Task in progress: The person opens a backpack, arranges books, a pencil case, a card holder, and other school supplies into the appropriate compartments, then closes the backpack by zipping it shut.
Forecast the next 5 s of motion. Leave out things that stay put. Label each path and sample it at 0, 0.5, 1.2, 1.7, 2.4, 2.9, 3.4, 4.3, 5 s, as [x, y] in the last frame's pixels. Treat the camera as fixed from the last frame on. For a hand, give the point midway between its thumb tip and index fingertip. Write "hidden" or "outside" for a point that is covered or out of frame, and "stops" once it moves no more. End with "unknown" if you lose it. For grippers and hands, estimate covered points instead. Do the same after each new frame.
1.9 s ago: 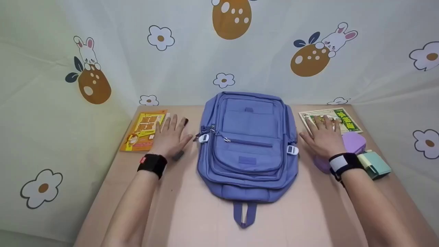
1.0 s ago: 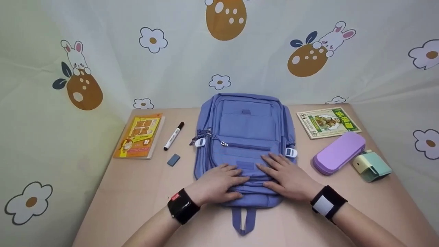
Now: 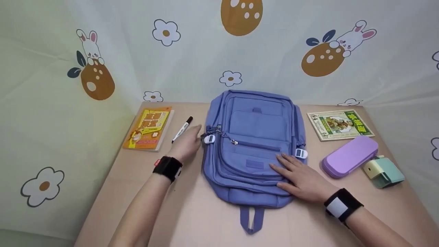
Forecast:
left hand: [200, 134] [202, 144] [203, 142] [202, 146] [200, 159] [200, 157] [201, 161] [200, 179] [199, 177]
right hand: [272, 176] [271, 174] [211, 140] [211, 138] [209, 140] [212, 157] [215, 156] [215, 156] [226, 183]

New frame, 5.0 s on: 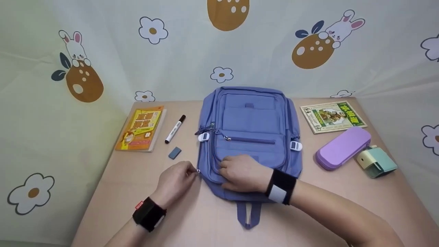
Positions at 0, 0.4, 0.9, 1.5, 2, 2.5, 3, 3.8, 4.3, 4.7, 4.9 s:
left hand: [193, 175] [194, 178] [210, 184] [206, 185] [207, 186] [213, 188] [216, 191] [224, 191] [226, 192] [245, 192] [253, 192]
right hand: [220, 181] [227, 176] [225, 175] [251, 184] [265, 182] [265, 176] [263, 175] [277, 184] [279, 178] [273, 173] [272, 174]

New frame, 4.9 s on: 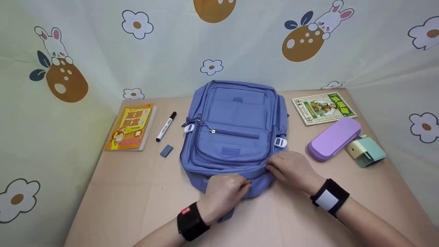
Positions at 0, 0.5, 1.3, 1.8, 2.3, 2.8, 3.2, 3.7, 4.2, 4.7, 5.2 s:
left hand: [246, 187] [247, 186] [258, 188] [254, 188] [234, 179] [233, 176] [233, 176] [232, 177] [248, 180] [253, 175] [253, 172]
right hand: [265, 167] [277, 166] [272, 160] [273, 161] [272, 161] [275, 181] [268, 186] [285, 174] [282, 174] [283, 173] [286, 158]

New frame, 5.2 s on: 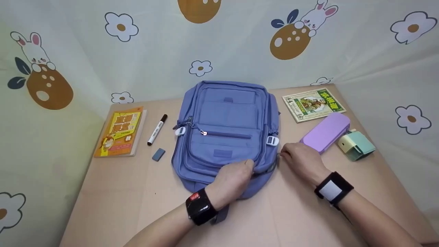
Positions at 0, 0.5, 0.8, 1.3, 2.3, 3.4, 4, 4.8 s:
left hand: [246, 172] [245, 174] [246, 176] [247, 181] [203, 171] [206, 130] [207, 132] [209, 139]
right hand: [279, 156] [278, 137] [278, 138] [262, 155] [249, 175] [265, 135] [280, 114] [295, 122]

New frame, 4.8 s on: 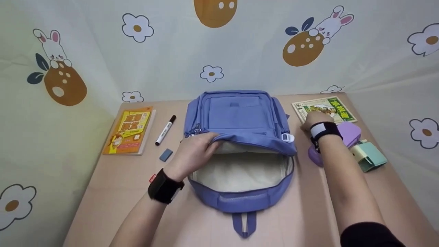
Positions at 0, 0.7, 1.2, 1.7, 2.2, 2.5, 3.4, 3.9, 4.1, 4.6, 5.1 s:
green and cream book: [324, 111] [315, 110] [303, 115] [302, 116] [301, 115] [302, 116] [308, 102] [306, 108] [297, 117] [261, 181] [254, 163]
left hand: [218, 142] [219, 144] [220, 144] [219, 145] [220, 145] [221, 145] [220, 145] [219, 143] [216, 141] [215, 133] [221, 131]
right hand: [304, 130] [311, 132] [313, 137] [313, 132] [302, 131] [305, 130] [322, 109] [322, 116] [316, 121] [282, 168] [270, 164]

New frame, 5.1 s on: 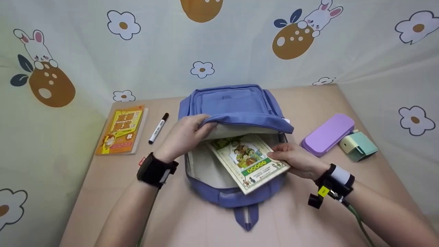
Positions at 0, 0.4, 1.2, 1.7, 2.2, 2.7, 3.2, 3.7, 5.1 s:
green and cream book: [247, 158] [241, 155] [238, 147] stops
left hand: [212, 128] [213, 125] [214, 128] [213, 132] [215, 131] [211, 133] [205, 125] [141, 133] [117, 147]
right hand: [263, 158] [256, 152] [251, 143] [268, 151] [268, 129] [264, 126] [263, 126] [262, 126] [260, 128]

